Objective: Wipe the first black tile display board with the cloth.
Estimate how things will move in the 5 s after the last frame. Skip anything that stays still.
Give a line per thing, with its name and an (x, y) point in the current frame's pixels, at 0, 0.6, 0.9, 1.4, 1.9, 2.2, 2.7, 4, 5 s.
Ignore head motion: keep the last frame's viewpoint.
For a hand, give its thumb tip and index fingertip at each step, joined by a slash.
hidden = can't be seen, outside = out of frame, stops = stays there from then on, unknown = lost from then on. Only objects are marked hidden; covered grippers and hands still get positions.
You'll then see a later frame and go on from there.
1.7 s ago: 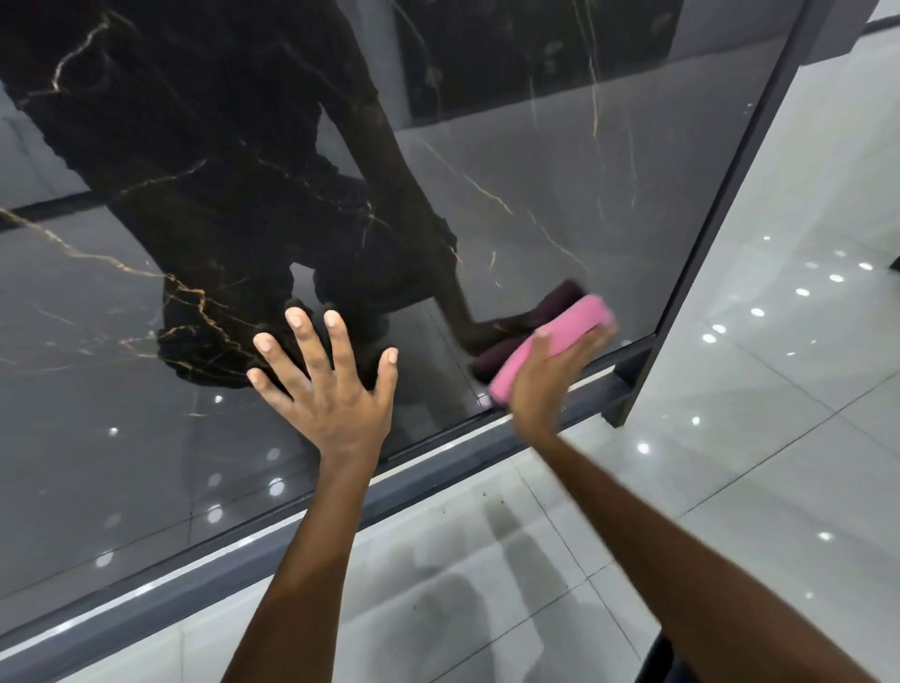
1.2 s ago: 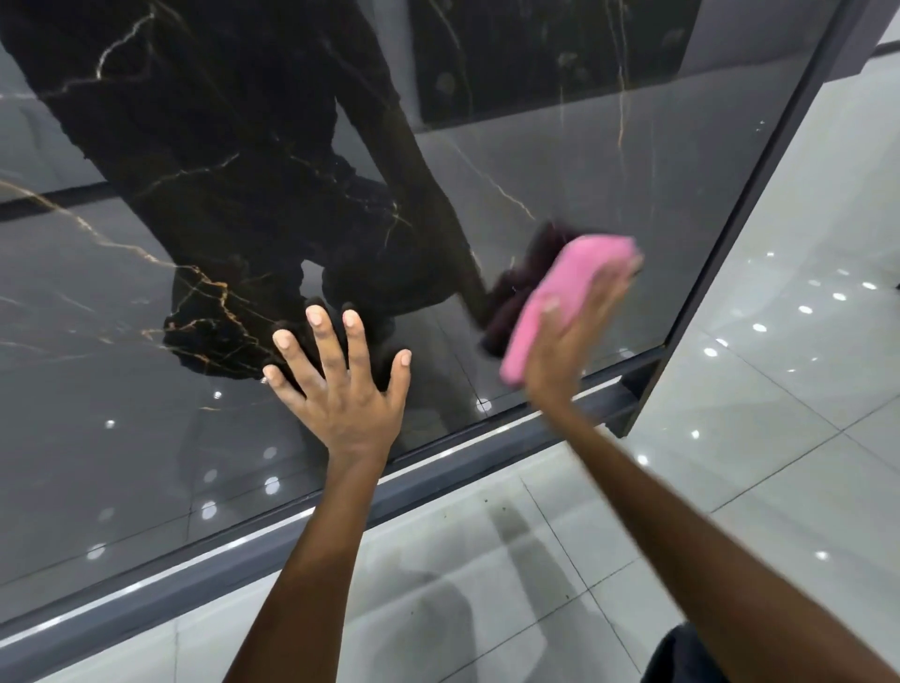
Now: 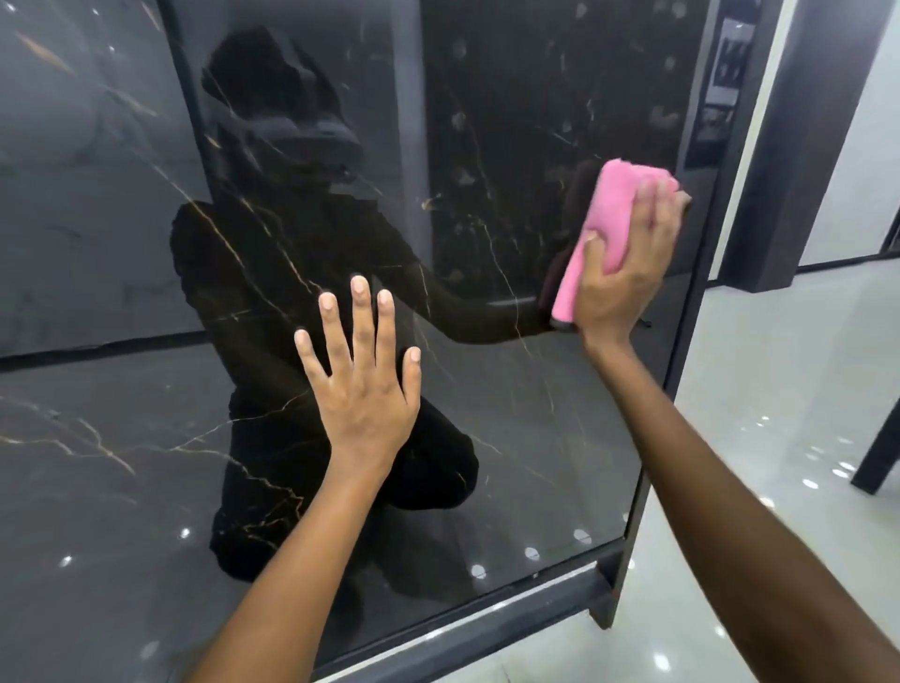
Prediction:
pink and black cleaning cloth: (612, 237) (526, 265) (563, 225) (535, 162) outside (644, 163) (720, 44) (555, 231) (682, 250)
left hand: (404, 343)/(368, 291) (405, 345)/(372, 289) (372, 132)/(343, 48) (352, 49)/outside (376, 23)/outside (405, 35)/outside (456, 71)/outside (453, 64)/outside (479, 286)/(443, 226)
right hand: (596, 228)/(653, 182) (510, 296)/(532, 225) (580, 207)/(603, 124) (525, 197)/(498, 135) outside (623, 154)/(675, 87) (690, 72)/outside (535, 277)/(508, 225) (666, 258)/(704, 205)

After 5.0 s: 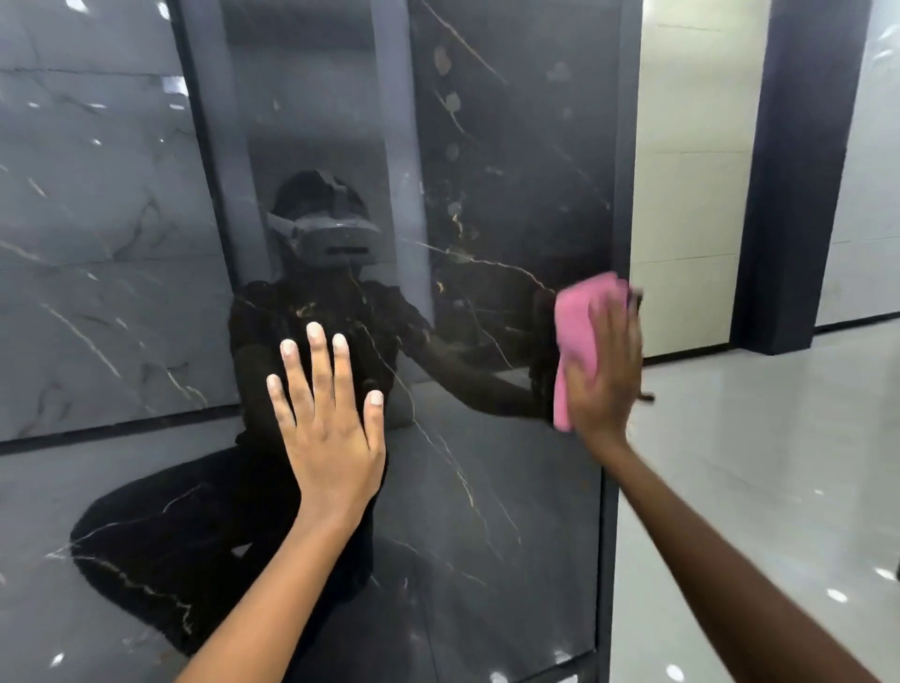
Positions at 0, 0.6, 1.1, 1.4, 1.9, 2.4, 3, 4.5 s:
pink and black cleaning cloth: (588, 342) (554, 487) (485, 462) (488, 492) (492, 635) (559, 583) (450, 654) (441, 675)
left hand: (366, 387)/(324, 334) (379, 456)/(352, 409) (375, 469)/(352, 422) (379, 473)/(357, 423) (361, 589)/(350, 544) (362, 585)/(351, 543) (361, 628)/(352, 585) (290, 583)/(305, 572)
right hand: (574, 350)/(600, 300) (530, 495)/(562, 447) (471, 522)/(470, 469) (480, 508)/(481, 463) (497, 616)/(460, 593) (537, 579)/(574, 532) (426, 677)/(444, 628) (417, 666)/(452, 676)

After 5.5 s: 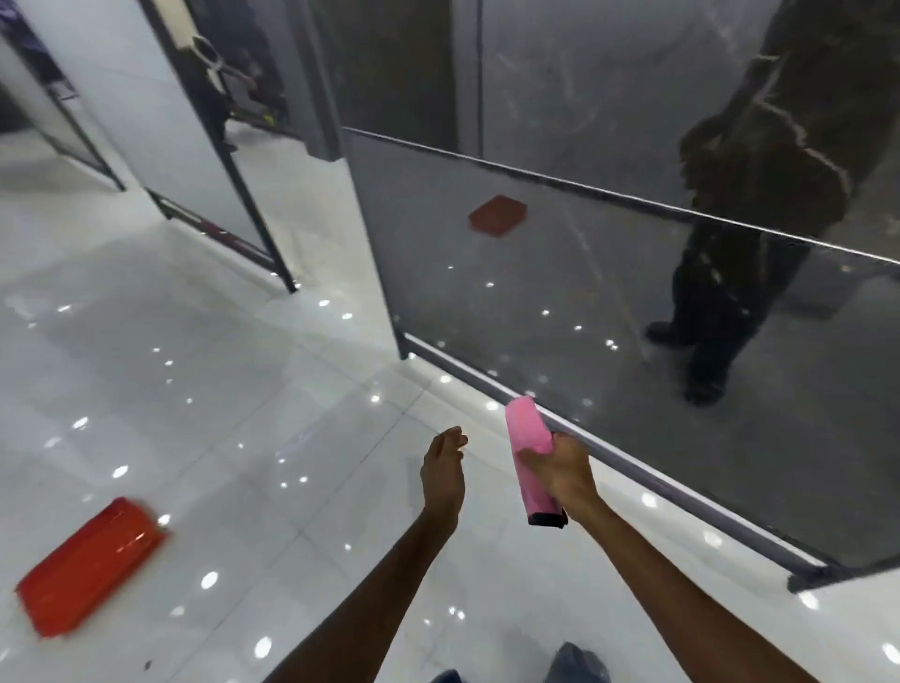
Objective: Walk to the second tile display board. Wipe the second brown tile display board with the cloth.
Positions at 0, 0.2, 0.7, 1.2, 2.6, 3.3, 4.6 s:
pink and black cleaning cloth: (534, 459) (399, 456) (139, 411) outside outside outside outside
left hand: (441, 438)/(455, 433) (306, 450)/(319, 442) (54, 444)/(66, 436) outside outside outside outside
right hand: (514, 449)/(526, 457) (377, 450)/(391, 453) (124, 409)/(142, 407) outside outside outside outside

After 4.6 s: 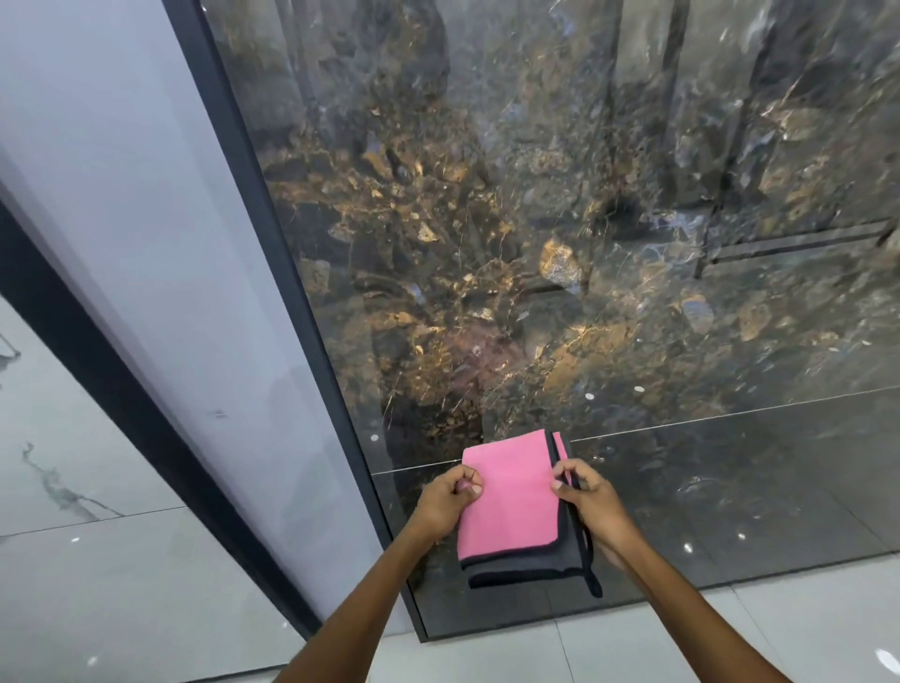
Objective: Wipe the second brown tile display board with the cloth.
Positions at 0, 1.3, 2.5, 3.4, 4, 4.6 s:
pink and black cleaning cloth: (517, 507) (496, 467) outside outside outside outside
left hand: (476, 492)/(480, 488) (514, 534)/(517, 476) outside outside outside outside
right hand: (551, 492)/(545, 476) (474, 453)/(497, 414) outside outside outside (353, 33)/outside

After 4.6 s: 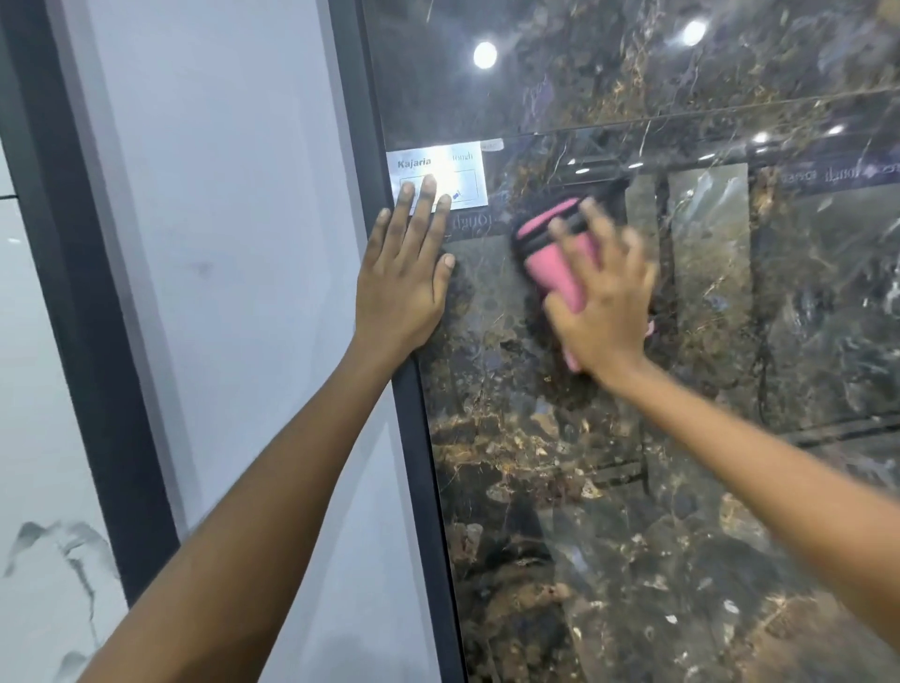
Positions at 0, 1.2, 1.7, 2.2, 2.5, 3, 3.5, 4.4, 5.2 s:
pink and black cleaning cloth: (571, 270) (550, 615) (529, 645) (598, 676) (549, 524) (525, 592) (617, 627) (624, 643) (659, 328)
left hand: (441, 252)/(435, 197) (465, 379)/(457, 327) (469, 377)/(459, 325) (512, 445)/(492, 379) (512, 444)/(490, 381) (508, 469)/(487, 410) (511, 573)/(481, 520) (511, 576)/(483, 527) (491, 332)/(467, 283)
right hand: (536, 323)/(522, 262) (563, 626)/(519, 609) (557, 676)/outside outside/(561, 666) (549, 552)/(530, 514) (526, 659)/(481, 639) (598, 680)/(581, 608) outside/(575, 660) (657, 360)/(688, 284)

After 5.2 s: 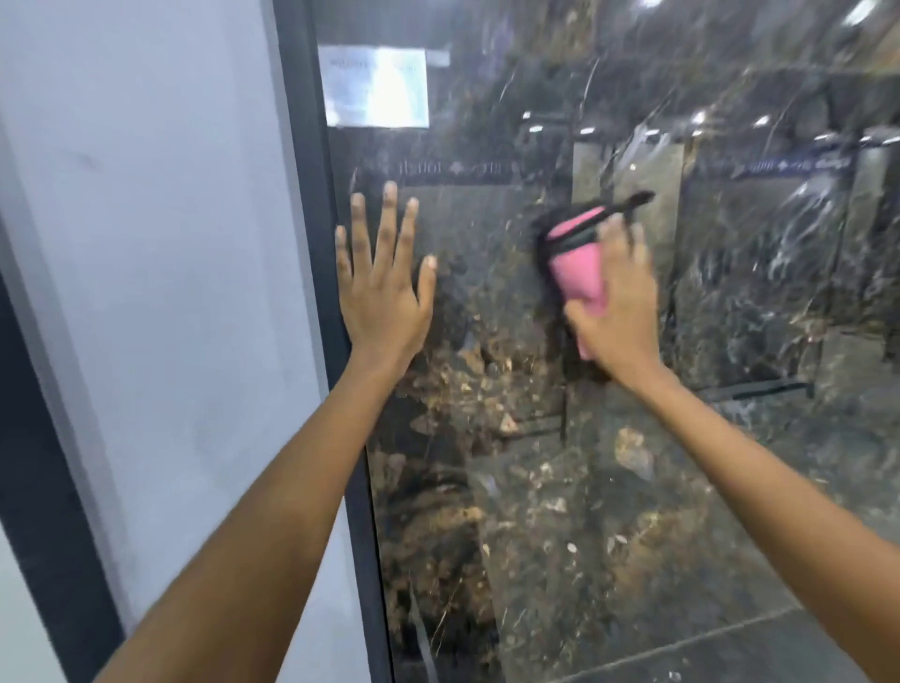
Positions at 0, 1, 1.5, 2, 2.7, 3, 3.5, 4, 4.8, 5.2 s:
pink and black cleaning cloth: (586, 268) (729, 127) (660, 56) (706, 158) (569, 319) (598, 349) (623, 370) (603, 486) (616, 443) (621, 416)
left hand: (426, 257)/(404, 202) (453, 209)/(425, 146) (447, 210)/(425, 150) (466, 254)/(432, 201) (466, 255)/(435, 202) (475, 261)/(438, 208) (484, 404)/(468, 360) (483, 408)/(467, 365) (481, 408)/(462, 367) (476, 506)/(465, 463)
right hand: (581, 298)/(616, 227) (704, 139)/(767, 88) (645, 77)/outside (702, 199)/(714, 133) (565, 350)/(551, 292) (605, 354)/(592, 312) (629, 390)/(613, 348) (590, 476)/(582, 447) (599, 490)/(612, 442) (606, 447)/(631, 400)

